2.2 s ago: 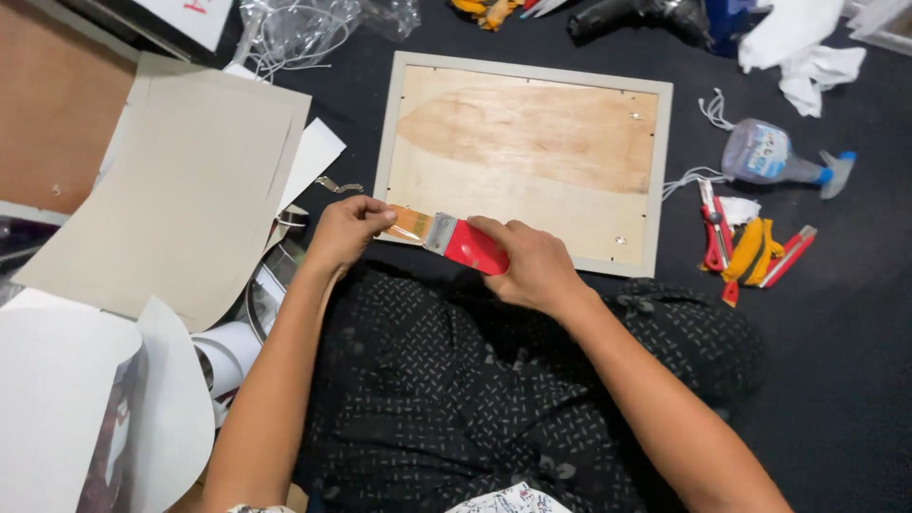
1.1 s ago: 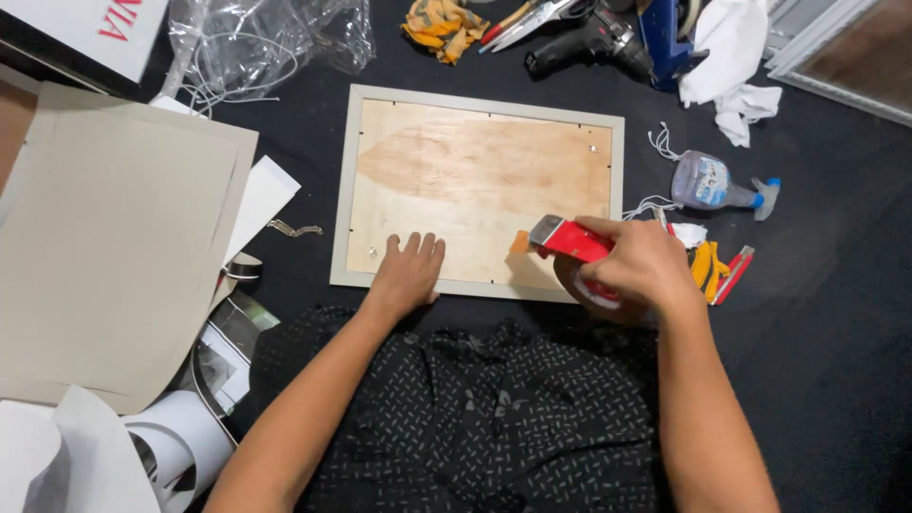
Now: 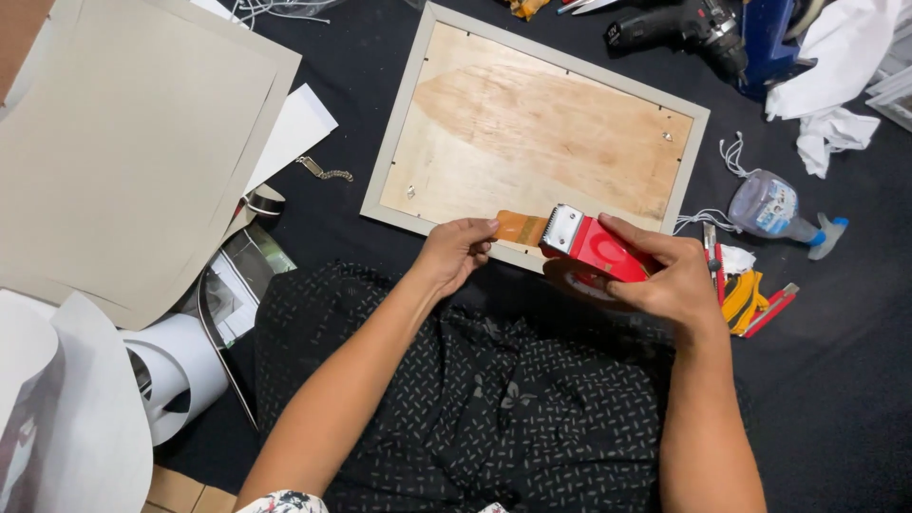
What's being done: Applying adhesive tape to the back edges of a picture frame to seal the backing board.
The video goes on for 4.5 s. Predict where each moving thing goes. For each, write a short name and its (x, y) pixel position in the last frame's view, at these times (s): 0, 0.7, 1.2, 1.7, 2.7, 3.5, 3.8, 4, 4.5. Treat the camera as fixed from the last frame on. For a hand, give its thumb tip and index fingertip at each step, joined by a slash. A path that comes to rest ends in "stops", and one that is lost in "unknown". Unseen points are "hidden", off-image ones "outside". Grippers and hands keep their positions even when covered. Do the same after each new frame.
red tape dispenser with brown tape roll: (594, 256) (525, 265) (482, 257) (429, 222) (414, 216) (408, 214) stops
left hand: (498, 222)/(493, 227) (432, 220)/(425, 215) (392, 215)/(391, 213) (366, 196)/(366, 194) (365, 197)/(366, 201) stops
right hand: (601, 288)/(603, 223) (535, 292)/(528, 236) (493, 290)/(489, 234) (449, 255)/(440, 202) (427, 247)/(427, 199) (424, 243)/(423, 198) stops

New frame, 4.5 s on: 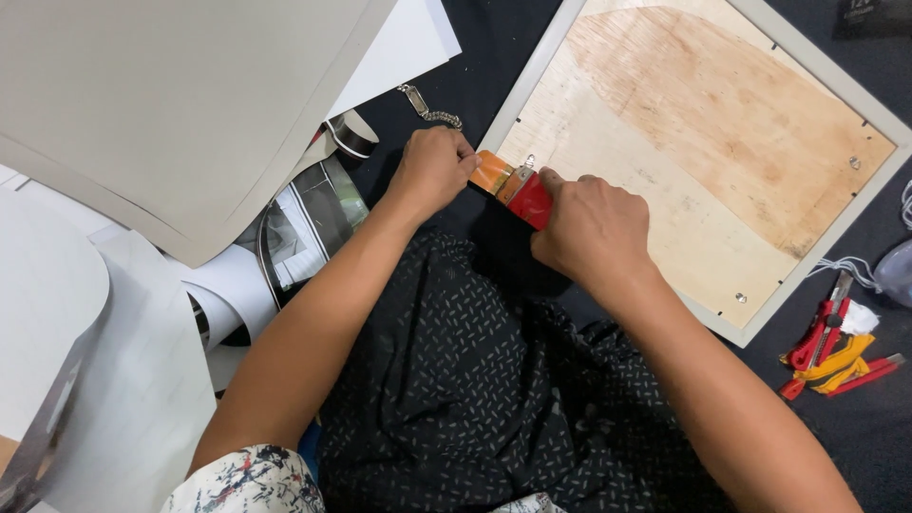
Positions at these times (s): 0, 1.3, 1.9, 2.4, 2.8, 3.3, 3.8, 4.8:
red tape dispenser with brown tape roll: (532, 201) (529, 199) (528, 199) (522, 197) (519, 192) (517, 190) (519, 190) (554, 195)
left hand: (474, 156)/(469, 161) (473, 158)/(467, 163) (471, 159)/(460, 154) (490, 262)/(496, 162) (481, 238)/(468, 140) (485, 237)/(472, 144) (463, 219)/(444, 169) (497, 268)/(506, 157)
right hand: (547, 241)/(551, 186) (549, 239)/(550, 183) (547, 240)/(549, 184) (541, 235)/(545, 184) (539, 236)/(545, 184) (542, 230)/(547, 185) (539, 227)/(546, 183) (778, 341)/(775, 320)

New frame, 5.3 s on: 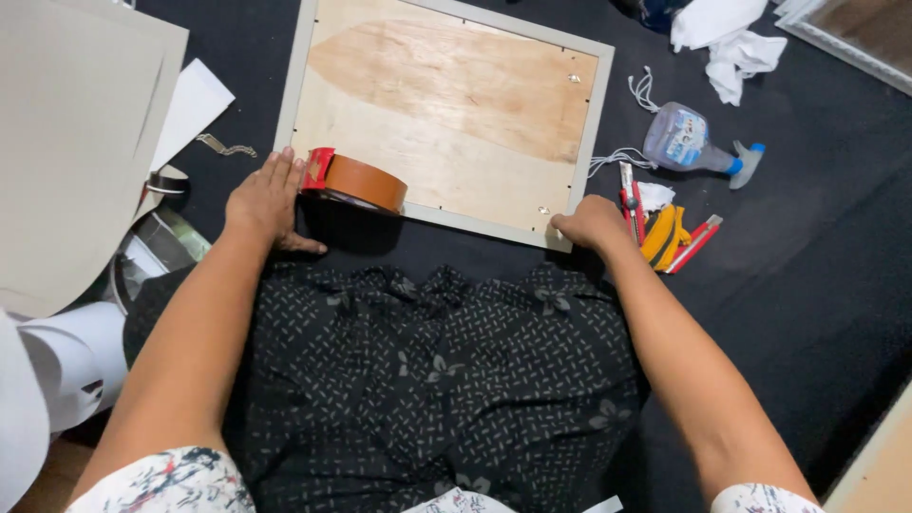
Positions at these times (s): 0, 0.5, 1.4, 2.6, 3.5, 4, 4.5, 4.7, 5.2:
red tape dispenser with brown tape roll: (353, 181) (320, 182) (620, 254) (480, 199) (450, 180) stops
left hand: (324, 259)/(299, 164) (323, 248)/(289, 159) (322, 249)/(275, 159) stops
right hand: (553, 219)/(578, 222) (297, 195)/(317, 134) (639, 282)/(624, 220) (425, 158)/(410, 135) (313, 166)/(315, 172) (316, 175)/(313, 158) (342, 192)/(345, 179) (350, 196)/(359, 180) (349, 197)/(363, 185)

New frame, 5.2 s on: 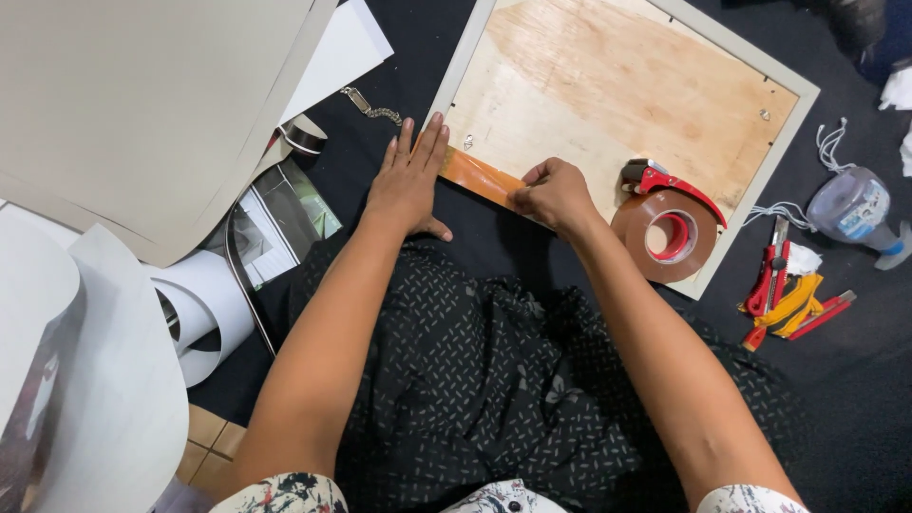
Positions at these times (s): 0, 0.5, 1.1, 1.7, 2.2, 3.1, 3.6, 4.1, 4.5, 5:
right hand: (507, 197)/(521, 186) (516, 199)/(530, 185) (513, 203)/(527, 188) (514, 201)/(530, 187) (512, 201)/(528, 187) (423, 211)/(443, 160) (474, 211)/(520, 177) (642, 242)/(660, 209) (760, 211)/(753, 248) (767, 215)/(740, 249)

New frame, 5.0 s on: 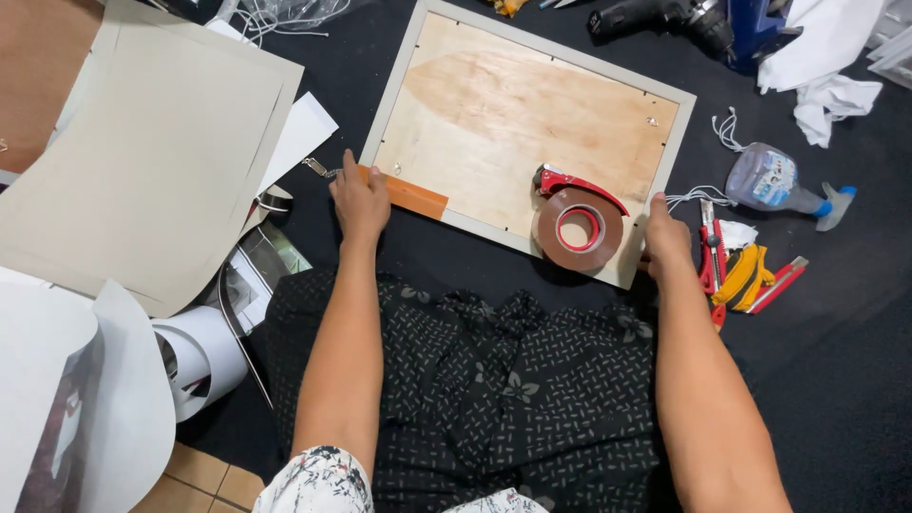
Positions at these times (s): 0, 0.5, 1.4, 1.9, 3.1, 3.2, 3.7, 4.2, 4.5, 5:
red tape dispenser with brown tape roll: (579, 219) (579, 219) (562, 229) (555, 242) (567, 267) (567, 264) (558, 232) (548, 207) (541, 200) (534, 203)
left hand: (377, 172)/(349, 155) (493, 252)/(463, 206) (505, 210)/(494, 172) (511, 220)/(502, 196) (503, 249)/(499, 249) (505, 242)/(504, 238) (484, 171)/(493, 202) (495, 185)/(501, 198) (492, 189)/(495, 197) (486, 184)/(489, 193)
right hand: (658, 192)/(659, 230) (654, 190)/(656, 228) (569, 224)/(561, 207) (548, 243)/(546, 231) (563, 266)/(543, 256) (563, 264)/(539, 251) (573, 228)/(555, 184) (570, 217)/(559, 175) (557, 211)/(555, 173) (546, 225)/(554, 181)

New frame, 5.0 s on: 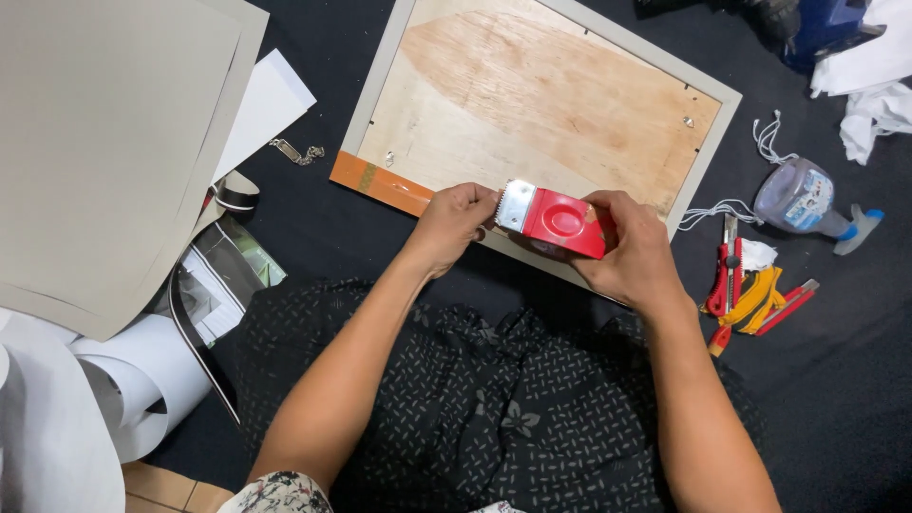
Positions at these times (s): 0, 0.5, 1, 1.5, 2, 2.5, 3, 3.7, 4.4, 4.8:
red tape dispenser with brown tape roll: (556, 224) (547, 229) (558, 235) (556, 260) (546, 262) (544, 255) (539, 253) stops
left hand: (502, 199)/(504, 208) (493, 196)/(495, 198) (421, 174)/(421, 176) (442, 209)/(436, 197) (444, 206)/(439, 204) (448, 208)/(439, 210) stops
right hand: (567, 252)/(583, 204) (550, 263)/(555, 200) (581, 273)/(574, 207) (575, 297)/(570, 236) (566, 300)/(557, 244) (559, 293)/(556, 238) (546, 288)/(552, 236) stops

